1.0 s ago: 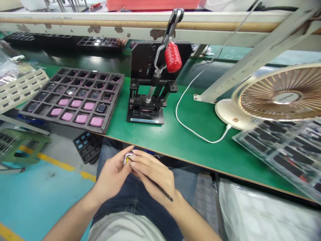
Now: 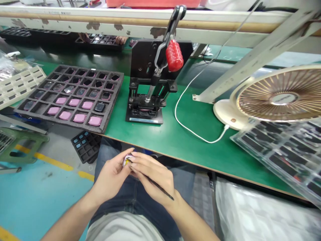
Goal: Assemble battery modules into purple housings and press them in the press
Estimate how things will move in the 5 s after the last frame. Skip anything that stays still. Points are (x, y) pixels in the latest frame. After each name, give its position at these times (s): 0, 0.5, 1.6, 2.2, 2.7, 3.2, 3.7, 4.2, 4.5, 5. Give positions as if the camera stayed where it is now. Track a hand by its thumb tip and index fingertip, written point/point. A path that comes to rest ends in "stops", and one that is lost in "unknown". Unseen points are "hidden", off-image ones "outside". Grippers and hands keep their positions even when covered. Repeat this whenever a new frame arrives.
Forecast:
black tweezers: (157, 185) (159, 185) (209, 93) (223, 88) outside outside outside outside (164, 196) (154, 182)
purple housing with battery module: (128, 161) (131, 163) (136, 172) (137, 177) (147, 182) (151, 184) (151, 183) (156, 166) (153, 164) (146, 159)
left hand: (133, 162)/(134, 149) (132, 162)/(137, 150) (132, 165)/(137, 161) (134, 171)/(138, 165) (145, 175)/(147, 169) (151, 178)/(150, 171) (149, 177)/(151, 171) (153, 162)/(152, 156) (149, 157)/(149, 153) (149, 159)/(142, 150)
right hand: (136, 170)/(130, 166) (139, 170)/(135, 167) (195, 91)/(194, 93) (209, 84)/(199, 94) outside (311, 134)/outside (312, 133)/outside (296, 157)/(285, 148) (163, 180)/(154, 173) (159, 171)/(150, 167)

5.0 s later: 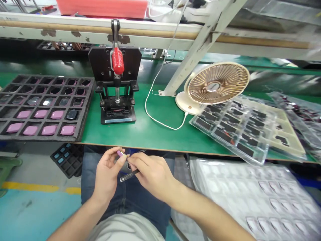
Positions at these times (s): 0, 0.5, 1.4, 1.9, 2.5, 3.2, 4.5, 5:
black tweezers: (130, 175) (137, 166) hidden hidden (165, 183) (154, 202) (140, 194) (145, 164)
purple housing with battery module: (122, 155) (125, 158) (140, 171) (148, 177) (143, 186) (131, 177) (131, 177) (134, 176)
purple back cover: hidden hidden hidden (288, 187) (147, 178) (134, 177) (131, 176) (135, 174)
right hand: (134, 164)/(126, 162) (131, 165)/(126, 152) (272, 186)/(279, 188) (281, 178)/(281, 183) (152, 179)/(148, 184) (135, 187)/(134, 181) (132, 182)/(135, 186) (137, 166)/(141, 180)

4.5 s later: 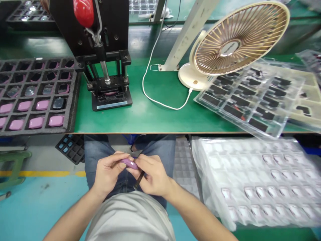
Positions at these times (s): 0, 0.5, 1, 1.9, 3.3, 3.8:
black tweezers: (139, 179) (143, 149) (139, 119) (115, 99) (30, 104) hidden
purple housing with battery module: (129, 163) (132, 162) (110, 137) (100, 106) hidden hidden
purple back cover: (129, 162) (132, 161) (110, 136) (100, 105) hidden hidden
closed purple housing: hidden hidden hidden (107, 90) (22, 105) outside
left hand: (126, 163)/(128, 156) (126, 160)/(132, 156) (106, 137)/(113, 132) (99, 109)/(101, 103) (115, 104)/(115, 93) (114, 99)/(113, 90)
right hand: (130, 168)/(134, 171) (133, 153)/(140, 165) (121, 112)/(127, 121) (111, 96)/(107, 90) (17, 112)/(23, 103) outside

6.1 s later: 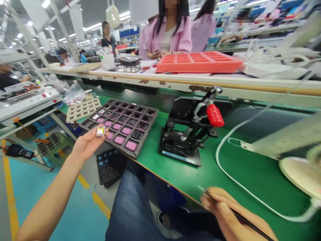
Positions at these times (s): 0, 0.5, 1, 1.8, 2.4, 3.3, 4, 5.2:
black tweezers: (236, 214) outside outside outside outside (218, 231) (292, 165) hidden
purple housing with battery module: (101, 131) (164, 197) (166, 200) (167, 202) (165, 201) (171, 201) (167, 204) (182, 227)
thin white adhesive liner ring: hidden hidden hidden hidden hidden hidden (240, 154) (239, 146)
left hand: (98, 129)/(103, 126) (170, 200)/(169, 187) (173, 205)/(172, 190) (174, 208)/(173, 192) (175, 209)/(173, 193) (173, 200)/(173, 187) (171, 201)/(172, 193) (185, 221)/(180, 206)
right hand: (213, 201)/(206, 194) (171, 213)/(172, 202) (171, 212)/(175, 207) (171, 214)/(172, 206) (169, 216)/(170, 207) (183, 210)/(185, 203) (254, 151)/(249, 152) unknown

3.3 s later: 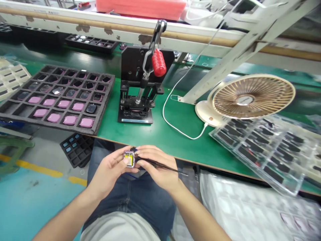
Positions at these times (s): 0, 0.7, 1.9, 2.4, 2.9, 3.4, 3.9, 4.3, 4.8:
black tweezers: (160, 165) (204, 102) outside (294, 148) (258, 163) (218, 179) (161, 181) (161, 178) (165, 177)
purple housing with battery module: (129, 159) (127, 161) (141, 171) (143, 173) (145, 176) (154, 168) (145, 161) (145, 162) (152, 168)
left hand: (130, 158)/(132, 146) (129, 159)/(132, 151) (142, 167)/(140, 157) unknown
right hand: (139, 161)/(138, 156) (186, 98)/(183, 100) (305, 127)/(296, 139) (292, 108)/(299, 103) unknown

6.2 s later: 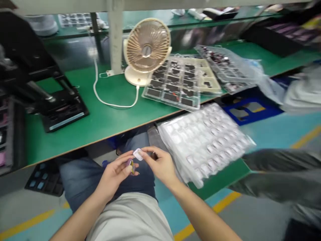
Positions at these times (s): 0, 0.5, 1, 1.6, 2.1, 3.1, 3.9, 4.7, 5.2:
black tweezers: (154, 156) (139, 164) (118, 176) (112, 183) (111, 174) (106, 154) (102, 164) outside (62, 118)
purple housing with battery module: (132, 167) (101, 173) (95, 170) (95, 166) (95, 169) (92, 169) (89, 173) (71, 125) (47, 126)
purple back cover: (138, 154) (111, 160) (97, 168) (96, 165) (95, 168) (92, 168) (89, 171) (71, 124) (46, 125)
red-handled press lever: outside outside outside outside outside outside outside (1, 57) outside
left hand: (131, 166)/(134, 158) (98, 174)/(104, 161) (97, 179)/(95, 160) (95, 173)/(94, 157) (88, 170)/(89, 161) (88, 169)/(90, 164) (86, 173)/(80, 166) (70, 125)/(73, 119) (46, 127)/(47, 122)
right hand: (143, 151)/(143, 151) (111, 162)/(114, 160) (101, 175)/(99, 171) (105, 172)/(97, 167) (99, 175)/(102, 173) (94, 162)/(104, 168) (91, 166)/(98, 173) outside (53, 110)/(50, 109)

